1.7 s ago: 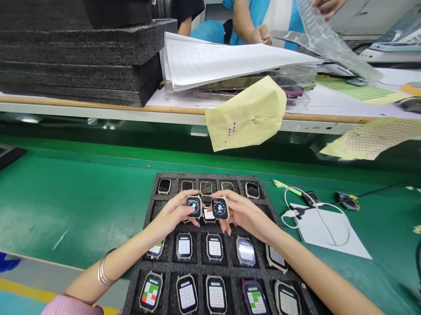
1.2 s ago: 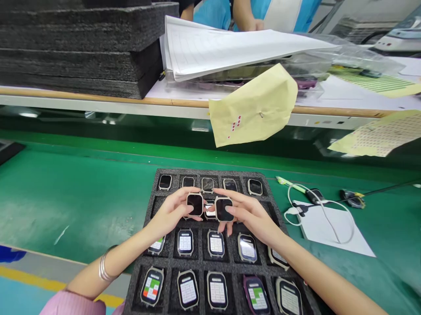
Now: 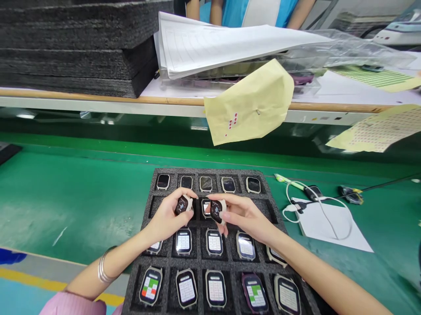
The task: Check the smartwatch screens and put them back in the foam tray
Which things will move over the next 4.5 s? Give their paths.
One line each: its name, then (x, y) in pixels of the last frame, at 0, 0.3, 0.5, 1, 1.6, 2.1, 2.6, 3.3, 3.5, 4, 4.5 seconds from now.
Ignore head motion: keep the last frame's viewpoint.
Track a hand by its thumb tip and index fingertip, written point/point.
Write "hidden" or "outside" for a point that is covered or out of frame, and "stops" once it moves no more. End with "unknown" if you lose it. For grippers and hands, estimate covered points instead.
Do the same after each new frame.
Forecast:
silver smartwatch: (218, 211) (219, 211) (220, 210) (221, 211) (223, 208) (230, 210) (220, 203) (221, 208) (216, 205) (218, 212) (219, 213)
left hand: (189, 211)/(195, 198) (191, 210)/(195, 197) (190, 210)/(196, 196) (189, 210)/(195, 196) (188, 209)/(193, 195) (186, 208)/(186, 191) (189, 203)/(195, 184) (194, 209)/(200, 190) (197, 211)/(196, 194) (193, 212)/(195, 198) (191, 213)/(195, 200)
right hand: (220, 214)/(206, 196) (221, 214)/(207, 196) (222, 214)/(208, 194) (224, 215)/(209, 194) (225, 211)/(212, 193) (234, 215)/(219, 194) (222, 205)/(209, 184) (220, 208)/(210, 187) (222, 211)/(210, 188) (221, 218)/(207, 196) (221, 218)/(207, 198)

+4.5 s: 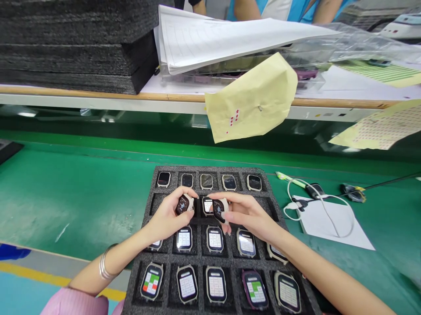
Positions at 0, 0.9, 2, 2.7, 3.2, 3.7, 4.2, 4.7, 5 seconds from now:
silver smartwatch: (184, 204) (184, 202) (177, 207) (190, 201) (193, 205) (184, 207) stops
silver smartwatch: (220, 210) (223, 210) (231, 213) (219, 203) (222, 206) (219, 211) (219, 215) (221, 213) (221, 211)
left hand: (192, 211)/(196, 198) (191, 210)/(196, 194) (189, 212)/(188, 200) (191, 206)/(198, 185) (192, 209)/(200, 191) (193, 212)/(193, 201) (194, 212)/(192, 205) stops
right hand: (222, 215)/(208, 196) (224, 214)/(210, 194) (235, 219)/(220, 196) (221, 204)/(210, 185) (221, 206)/(210, 185) (220, 214)/(209, 199) (218, 222)/(206, 201) (220, 220)/(208, 201) (220, 218)/(209, 199)

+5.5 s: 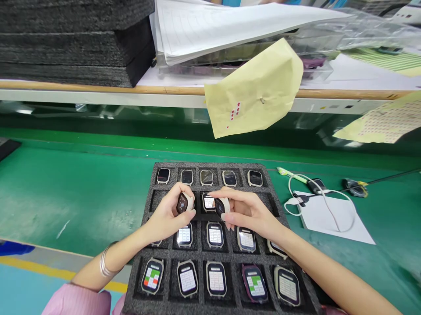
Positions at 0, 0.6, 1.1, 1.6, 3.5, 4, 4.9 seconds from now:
silver smartwatch: (184, 203) (183, 204) (182, 202) (185, 197) (189, 207) (173, 201) (153, 209)
silver smartwatch: (222, 207) (222, 207) (223, 207) (218, 203) (260, 205) (265, 209) (265, 209)
left hand: (193, 209)/(191, 200) (190, 209)/(190, 200) (191, 207)/(189, 199) (197, 209)/(194, 178) (200, 204)/(201, 192) (180, 210)/(179, 188) (170, 171)/(169, 174)
right hand: (221, 217)/(210, 196) (219, 215)/(209, 195) (222, 215)/(211, 195) (221, 205)/(207, 185) (259, 211)/(253, 189) unknown

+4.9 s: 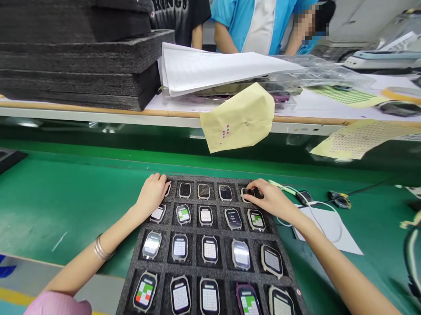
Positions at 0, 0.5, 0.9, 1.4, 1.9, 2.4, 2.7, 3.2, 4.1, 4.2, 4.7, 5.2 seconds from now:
silver smartwatch: (166, 188) (166, 188) (189, 190) (191, 201) (191, 203) (191, 206) (191, 205) (189, 202) (188, 200) (187, 198) (193, 197) (196, 199)
silver smartwatch: (249, 193) (255, 191) (226, 190) (223, 203) (222, 205) (222, 206) (223, 206) (224, 205) stops
left hand: (168, 182)/(167, 185) (172, 183)/(172, 185) (204, 192)/(203, 178) (201, 208)/(206, 191) (201, 211)/(206, 193) (198, 214)/(206, 197) (197, 213)/(205, 197) (196, 210)/(203, 193) (196, 207)/(202, 191) (196, 206)/(202, 190) (201, 208)/(202, 185) (198, 205)/(203, 188)
right hand: (243, 194)/(247, 192) (248, 189)/(253, 189) (230, 188)/(219, 173) (230, 204)/(215, 189) (227, 207)/(213, 190) (227, 210)/(214, 194) (227, 208)/(214, 193) (229, 209)/(216, 192) (228, 205)/(217, 188) (230, 207)/(219, 189) (225, 203)/(213, 188) (224, 203)/(214, 183)

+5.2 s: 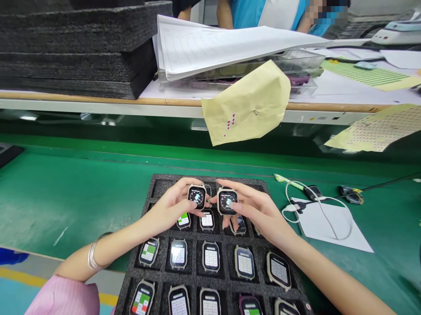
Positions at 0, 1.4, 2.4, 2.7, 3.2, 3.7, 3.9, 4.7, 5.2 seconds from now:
silver smartwatch: (196, 197) (187, 200) (157, 189) stops
silver smartwatch: (228, 201) (254, 194) hidden hidden hidden hidden hidden hidden hidden
silver smartwatch: hidden hidden (188, 188) (194, 184) (193, 187) (197, 194) (197, 196) stops
silver smartwatch: hidden (228, 193) (225, 188) (227, 197) (227, 198) (224, 198) (222, 202) (226, 205) (229, 205)
left hand: (199, 203)/(204, 185) (195, 199)/(196, 186) (193, 188)/(187, 190) (200, 174)/(199, 183) (206, 193)/(206, 180) (206, 201)/(208, 186) (203, 204)/(207, 191) (204, 207)/(209, 194) (203, 208)/(209, 193)
right hand: (228, 201)/(217, 179) (246, 196)/(239, 188) (229, 184)/(216, 168) (231, 196)/(217, 179) (233, 197)/(217, 178) (230, 201)/(215, 179) (226, 205)/(211, 184) (230, 205)/(213, 187) (234, 206)/(215, 186)

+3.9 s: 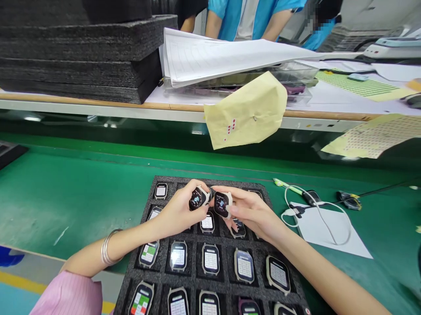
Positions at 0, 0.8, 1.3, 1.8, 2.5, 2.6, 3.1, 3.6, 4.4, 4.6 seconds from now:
silver smartwatch: (223, 204) (227, 206) (229, 206) (231, 204) (227, 202) (226, 201) (228, 201) (228, 204) (233, 196) (235, 194)
left hand: (204, 206)/(208, 194) (205, 209)/(210, 196) (204, 210)/(210, 195) (203, 209)/(208, 195) (209, 208)/(210, 190) (212, 208)/(211, 187) (203, 201)/(209, 181) (206, 201)/(211, 184) (210, 192)/(212, 186) (207, 190)/(209, 183)
right hand: (227, 207)/(212, 187) (231, 207)/(215, 189) (234, 208)/(216, 189) (233, 205)/(218, 186) (233, 202)/(217, 182) (231, 200)/(217, 182) (229, 200)/(218, 181) (225, 205)/(218, 184) (211, 199)/(208, 196) (205, 193)/(206, 196)

